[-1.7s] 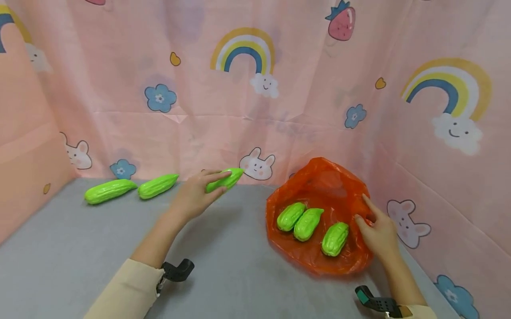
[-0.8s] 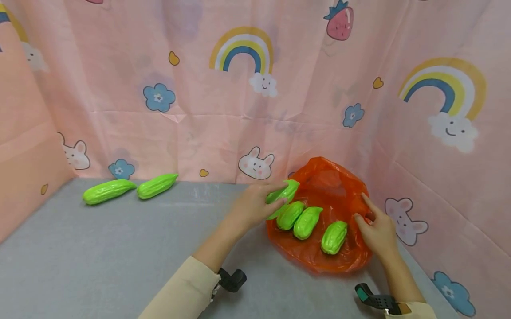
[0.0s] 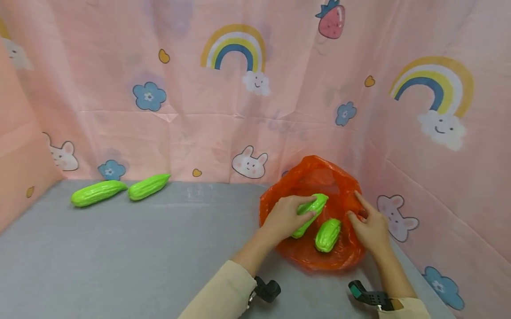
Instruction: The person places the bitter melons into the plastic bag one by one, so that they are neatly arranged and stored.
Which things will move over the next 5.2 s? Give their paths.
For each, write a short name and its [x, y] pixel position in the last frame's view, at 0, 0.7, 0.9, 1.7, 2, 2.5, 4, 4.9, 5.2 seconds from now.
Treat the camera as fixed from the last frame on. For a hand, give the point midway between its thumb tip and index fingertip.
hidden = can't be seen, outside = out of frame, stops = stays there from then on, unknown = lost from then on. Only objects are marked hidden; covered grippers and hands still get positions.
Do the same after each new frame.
green bitter melon: [311, 211] [325, 219] [327, 221] [319, 227] stops
left hand: [323, 205] [339, 212] [339, 213] [328, 212] [316, 208] [290, 202] [204, 174] [174, 173] [166, 176]

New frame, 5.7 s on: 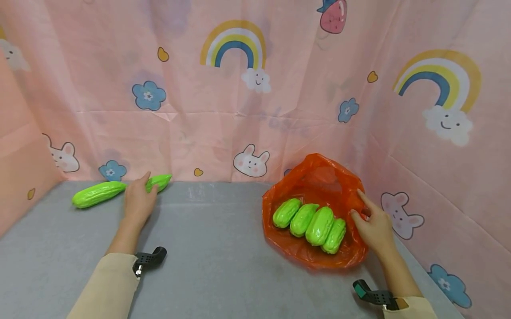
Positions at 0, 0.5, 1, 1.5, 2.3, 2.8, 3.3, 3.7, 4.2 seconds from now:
green bitter melon: [152, 186] [154, 188] [156, 189] [154, 188] [180, 176] [209, 176] [252, 174] [282, 187] [292, 197]
left hand: [161, 178] [160, 181] [163, 182] [166, 183] [193, 171] [221, 169] [261, 168] [290, 179] [300, 189]
right hand: [361, 198] [362, 198] [361, 197] [362, 198] [363, 197] [366, 197] [365, 200] [372, 202] [373, 202]

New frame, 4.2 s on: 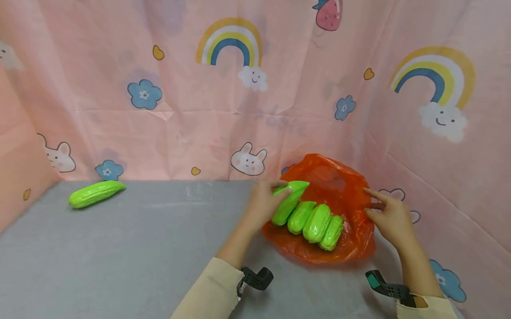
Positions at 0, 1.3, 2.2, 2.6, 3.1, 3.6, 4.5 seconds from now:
green bitter melon: [289, 195] [296, 203] stops
left hand: [297, 187] [305, 198] [285, 187] [242, 178] [205, 176] [157, 173] [118, 183]

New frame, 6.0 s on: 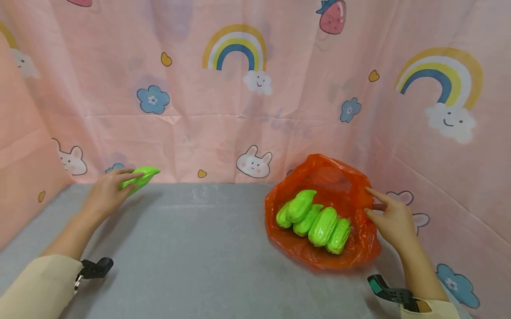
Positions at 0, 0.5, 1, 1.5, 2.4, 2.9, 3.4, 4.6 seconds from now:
green bitter melon: [137, 179] [164, 176] [203, 176] [237, 179] [297, 182] [313, 193] [323, 201] [318, 212]
left hand: [149, 180] [174, 177] [213, 177] [247, 180] [306, 184] [325, 191] [337, 199] [331, 208]

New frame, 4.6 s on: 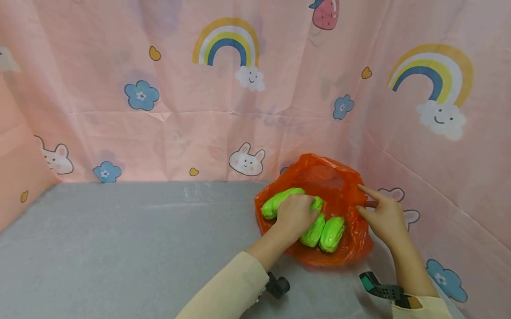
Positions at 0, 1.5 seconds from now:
left hand: [324, 206] [304, 206]

